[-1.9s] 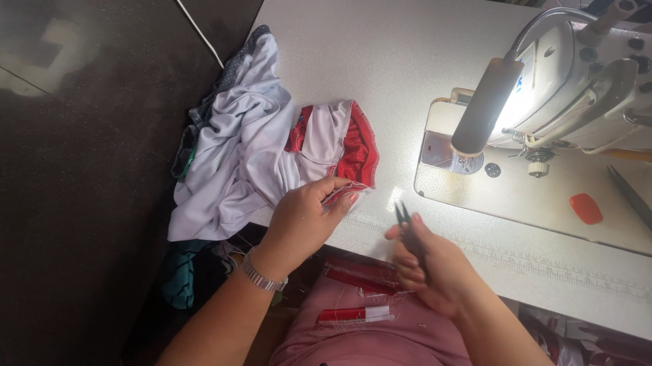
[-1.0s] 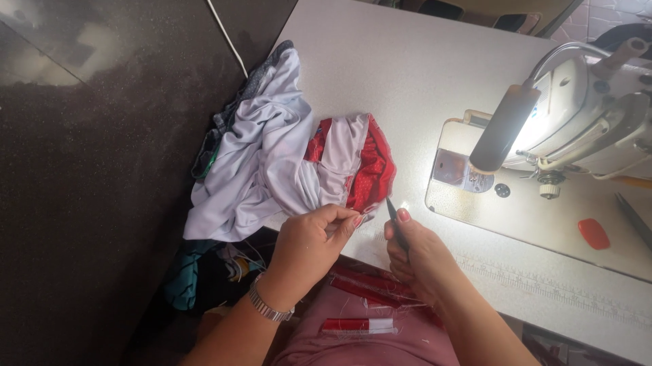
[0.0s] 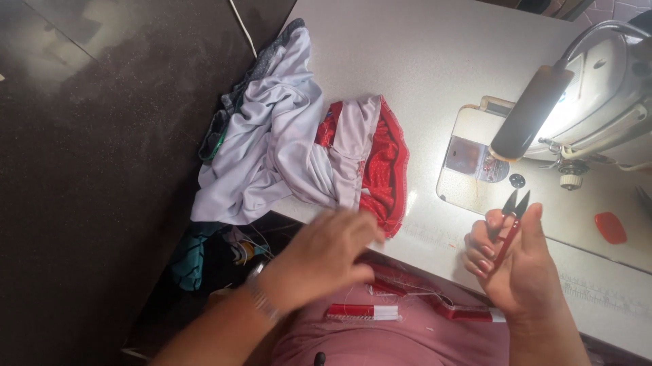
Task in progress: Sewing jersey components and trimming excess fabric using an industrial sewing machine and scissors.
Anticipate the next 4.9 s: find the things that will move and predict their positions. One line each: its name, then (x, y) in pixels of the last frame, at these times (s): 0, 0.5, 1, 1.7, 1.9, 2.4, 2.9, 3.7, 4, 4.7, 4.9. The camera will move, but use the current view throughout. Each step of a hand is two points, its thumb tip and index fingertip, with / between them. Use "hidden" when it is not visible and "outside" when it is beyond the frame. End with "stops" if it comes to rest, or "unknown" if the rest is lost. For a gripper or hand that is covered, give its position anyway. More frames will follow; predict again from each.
white and red jersey: (292, 142) (303, 150) (305, 149) (307, 149) (307, 149) (306, 147) (305, 146) (304, 157) (300, 158) (319, 172) (318, 172)
red thread snips: (506, 232) (484, 233) (457, 231) (437, 231) (436, 233) (435, 230) (432, 230) (467, 207) (481, 197) (504, 259) (486, 258)
left hand: (367, 280)/(373, 254) (404, 214)/(401, 196) (411, 205)/(412, 183) (415, 208)/(409, 192) (415, 210)/(409, 192) (414, 211)/(409, 199) (413, 211)/(406, 199) (373, 232)/(367, 216) (337, 198)/(358, 186) (461, 234)/(436, 195) (465, 234)/(438, 201)
right hand: (535, 203)/(494, 236) (442, 232)/(443, 220) (457, 233)/(424, 224) (444, 211)/(413, 242) (442, 212)/(412, 243) (437, 210)/(421, 246) (435, 213)/(422, 249) (409, 158)/(394, 146) (456, 205)/(446, 191) (511, 237)/(462, 256) (480, 233)/(465, 264)

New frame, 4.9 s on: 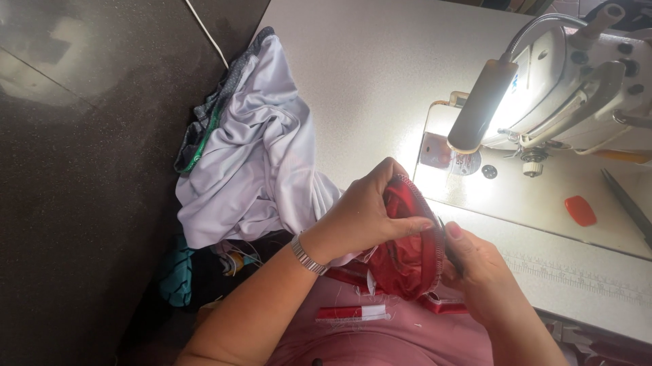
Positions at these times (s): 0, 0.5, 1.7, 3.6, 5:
white and red jersey: (285, 178) (287, 178) (276, 155) (288, 174) (284, 178)
red thread snips: (451, 249) (445, 247) (500, 247) (552, 215) (552, 215)
large black scissors: (632, 208) (632, 208) (632, 208) (447, 286) hidden
left hand: (431, 227)/(404, 198) (432, 228)/(406, 201) (373, 159)/(366, 165) (416, 239)/(405, 204) (417, 249)/(413, 203)
right hand: (450, 225)/(440, 257) (450, 226)/(427, 251) (462, 239)/(467, 250) (448, 334)/(448, 349) unknown

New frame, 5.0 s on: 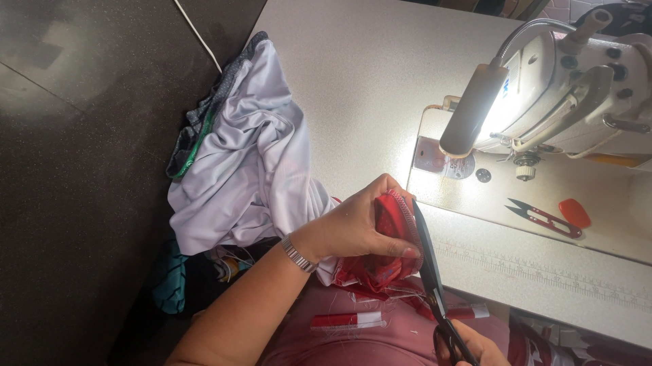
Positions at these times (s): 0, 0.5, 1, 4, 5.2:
large black scissors: hidden (436, 292) (446, 294) (456, 306) (419, 286)
left hand: (412, 255)/(408, 208) (414, 258)/(409, 209) (414, 257)/(409, 211) (380, 216)/(370, 206) (394, 233)/(390, 212)

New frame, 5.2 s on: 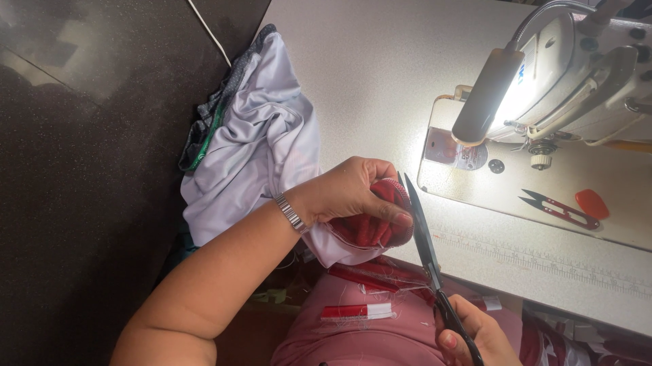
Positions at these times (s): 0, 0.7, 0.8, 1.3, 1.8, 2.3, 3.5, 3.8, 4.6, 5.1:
white and red jersey: (287, 163) (287, 161) (285, 158) (294, 179) (283, 130) (283, 111) (270, 148) (272, 150) (284, 159) (297, 162)
large black scissors: (432, 272) (450, 272) (463, 275) (564, 235) (649, 201) stops
left hand: (406, 221)/(402, 201) (406, 203)/(397, 187) (406, 191)/(398, 176) (370, 111)/(365, 100) (287, 167)/(308, 152) (299, 146)/(303, 127) (246, 150)/(250, 121) (363, 192)/(379, 153) (432, 166)/(422, 178) (430, 190)/(421, 194)
right hand: (436, 329)/(449, 336) (459, 327)/(445, 323) (469, 328)/(455, 319) unknown

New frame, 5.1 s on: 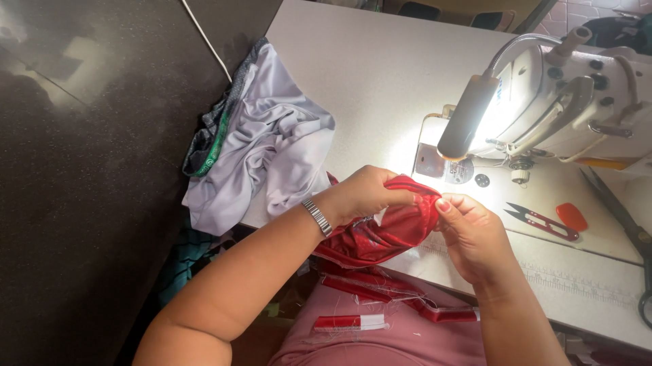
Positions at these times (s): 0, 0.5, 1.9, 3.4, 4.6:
white and red jersey: (295, 173) (298, 177) (308, 170) (315, 156) (312, 158)
left hand: (421, 199)/(413, 204) (428, 209)/(419, 202) (444, 195)/(440, 172) (453, 185)/(451, 173) (450, 191)/(451, 161)
right hand: (438, 198)/(428, 198) (441, 208)/(443, 197) (460, 218)/(442, 207) (486, 190)/(465, 177) (487, 195)/(469, 182)

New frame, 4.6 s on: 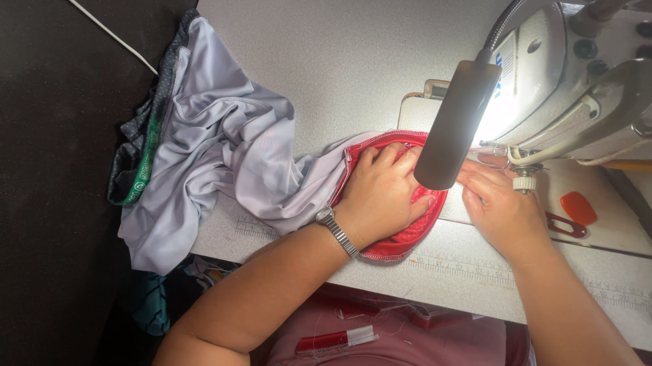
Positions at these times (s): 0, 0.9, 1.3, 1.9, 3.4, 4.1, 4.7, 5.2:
left hand: (432, 198)/(432, 159) (454, 265)/(466, 193) (433, 272)/(436, 217) (438, 255)/(433, 200) (426, 240)/(429, 209) (437, 222)/(437, 224) (424, 247)/(428, 217) (425, 229)/(430, 198)
right hand: (477, 192)/(455, 178) (452, 239)/(453, 231) (447, 236)/(449, 234) (445, 222)/(443, 217) (438, 227)/(444, 222) (446, 209)/(443, 202) (445, 229)/(446, 224) (446, 215)/(443, 211)

